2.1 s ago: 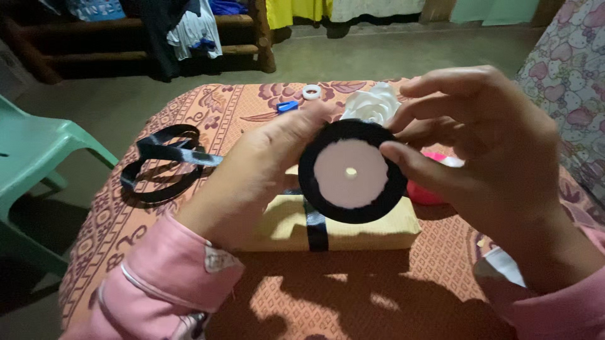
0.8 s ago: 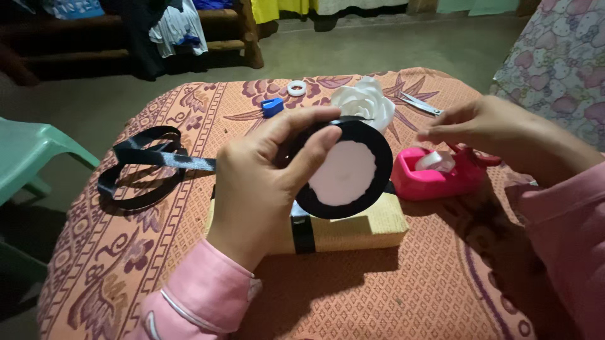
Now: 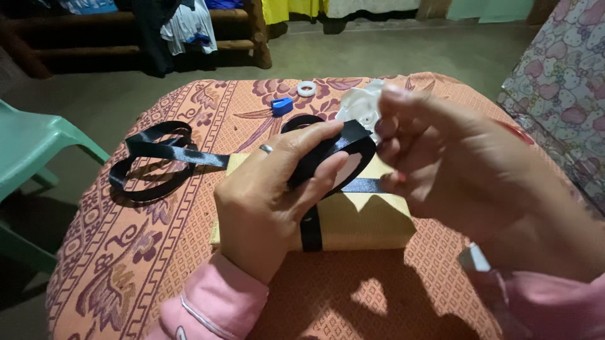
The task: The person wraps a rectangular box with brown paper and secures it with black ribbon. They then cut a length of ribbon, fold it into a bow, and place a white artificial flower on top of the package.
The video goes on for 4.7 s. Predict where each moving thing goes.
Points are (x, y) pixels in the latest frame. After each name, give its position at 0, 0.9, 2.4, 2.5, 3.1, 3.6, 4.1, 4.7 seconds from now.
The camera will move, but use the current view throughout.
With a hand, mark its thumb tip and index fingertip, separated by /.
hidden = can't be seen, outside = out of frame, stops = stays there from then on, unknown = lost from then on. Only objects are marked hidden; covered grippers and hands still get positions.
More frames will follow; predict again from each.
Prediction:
black ribbon spool with white core: (336, 159) (313, 155) (234, 92) (232, 98) (245, 123) stops
cut length of black satin ribbon: (157, 159) (157, 159) (157, 159) (157, 159) (180, 162) (249, 26) (359, 76) (327, 76)
left hand: (341, 157)/(329, 123) (331, 162)/(313, 112) (137, 112)/(141, 101) (121, 130)/(109, 110) (189, 158)/(188, 148) (210, 42)/(212, 62) (180, 95)/(187, 115) (298, 75)/(307, 96)
right hand: (394, 96)/(396, 121) (354, 121)/(345, 128) (281, 70)/(272, 62) (265, 75)/(257, 67) (257, 96)/(245, 78) (314, 14)/(330, 46) (535, 42)/(533, 68) (343, 81)/(334, 92)

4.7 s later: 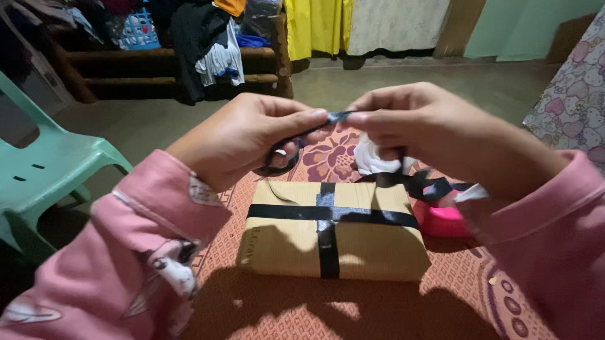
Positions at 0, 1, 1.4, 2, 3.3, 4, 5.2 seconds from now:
cut length of black satin ribbon: (340, 118) (340, 144) (324, 128) (305, 117) (371, 121) (357, 106) (299, 96)
left hand: (315, 115)/(322, 132) (330, 137)/(342, 93) (318, 111)/(323, 44) (287, 73)/(250, 12) (267, 89)/(314, 120) (345, 129)/(378, 122) (272, 38)/outside
right hand: (355, 120)/(346, 128) (349, 122)/(327, 123) (336, 133)/(320, 122) (305, 145)/(289, 149) (379, 76)/(351, 76) (385, 69)/(359, 70) (314, 148)/(295, 149)

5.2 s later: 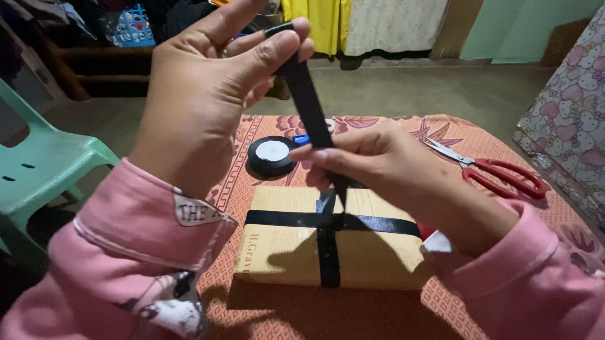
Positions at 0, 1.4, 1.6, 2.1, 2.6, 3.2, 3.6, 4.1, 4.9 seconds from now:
cut length of black satin ribbon: (310, 106) (300, 135) (312, 114) (263, 115) (370, 86) (296, 153) (297, 130) (297, 135) (302, 154)
left hand: (281, 44)/outside (287, 116)/(275, 74) (284, 94)/(265, 48) (194, 31)/outside (261, 127)/(212, 49) (288, 138)/(261, 67) (289, 102)/(260, 61) (252, 82)/(234, 71) (289, 125)/(204, 12)
right hand: (320, 156)/(300, 156) (331, 145)/(309, 105) (310, 136)/(297, 133) (311, 197)/(300, 224) (431, 80)/(427, 130) (326, 157)/(308, 109) (293, 154)/(285, 154) (334, 179)/(321, 196) (376, 224)/(365, 220)

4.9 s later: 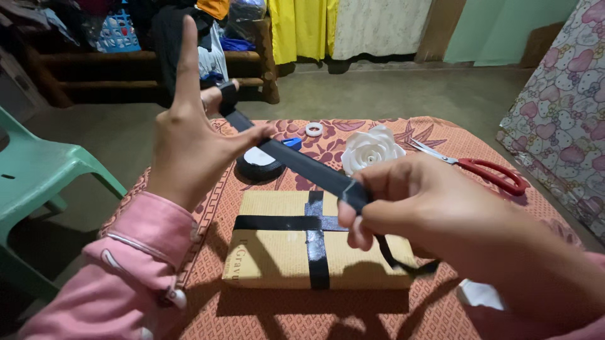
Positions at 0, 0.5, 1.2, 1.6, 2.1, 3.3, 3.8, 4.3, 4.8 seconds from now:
cut length of black satin ribbon: (288, 159) (319, 170) (293, 156) (281, 133) (252, 88) (262, 110) (240, 81) (244, 112) (293, 163)
left hand: (276, 130)/(186, 21) (309, 216)/(303, 63) (299, 187)/(300, 49) (292, 176)/(288, 8) (270, 142)/(259, 16) (276, 149)/(250, 4) (266, 111)/(246, 1) (257, 112)/outside (295, 195)/(277, 69)
right hand: (363, 226)/(353, 222) (387, 40)/(382, 51) (334, 111)/(323, 96) (313, 121)/(294, 110) (320, 131)/(304, 128) (276, 140)/(267, 138) (287, 158)/(291, 134) (276, 181)/(250, 205) (354, 53)/(350, 79)

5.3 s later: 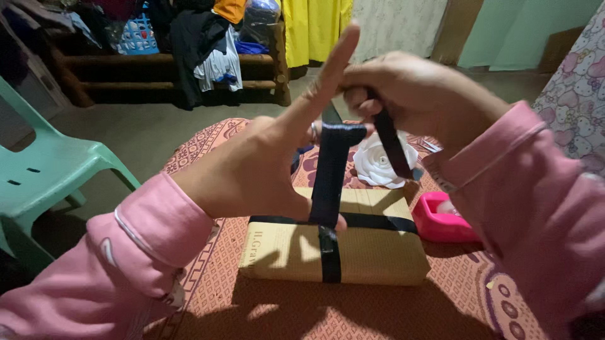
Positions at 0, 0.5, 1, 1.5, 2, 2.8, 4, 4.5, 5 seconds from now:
cut length of black satin ribbon: (331, 170) (322, 158) (277, 95) (272, 103) (288, 113) (311, 114) (347, 145) (376, 157) (378, 160)
left hand: (342, 222)/(332, 44) (327, 211)/(341, 57) (295, 125)/(280, 19) (290, 133)/(274, 50) (306, 131)/(295, 25) (328, 107)/(290, 23) (378, 162)/(338, 73) (395, 171)/(370, 88) (397, 194)/(379, 86)
right hand: (335, 71)/(336, 93) (356, 72)/(359, 92) (316, 127)/(316, 135) (290, 131)/(303, 120) (308, 110)/(305, 68) (336, 123)/(343, 78) (365, 155)/(359, 151) (386, 175)/(347, 156) (395, 193)/(350, 189)

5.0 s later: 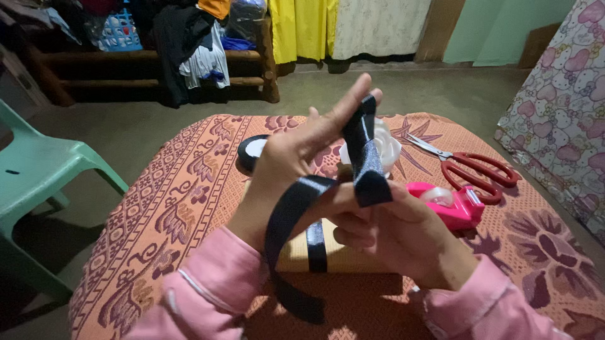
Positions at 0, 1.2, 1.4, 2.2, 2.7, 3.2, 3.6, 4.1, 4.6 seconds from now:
cut length of black satin ribbon: (363, 156) (317, 174) (325, 164) (326, 169) (325, 165) (299, 144) (302, 160) (325, 172) (317, 158)
left hand: (381, 189)/(362, 82) (329, 213)/(325, 105) (342, 213)/(336, 106) (341, 214)/(332, 117) (343, 208)/(323, 95) (316, 184)/(289, 74) (313, 182)/(286, 88) (346, 210)/(308, 99) (339, 195)/(292, 79)
right hand: (380, 188)/(336, 185) (466, 105)/(419, 100) (362, 141)/(349, 116) (354, 166)/(350, 153) (354, 163)/(361, 143) (400, 156)/(365, 128) (448, 173)/(456, 199) (414, 164)/(393, 166) (354, 177)/(341, 179)

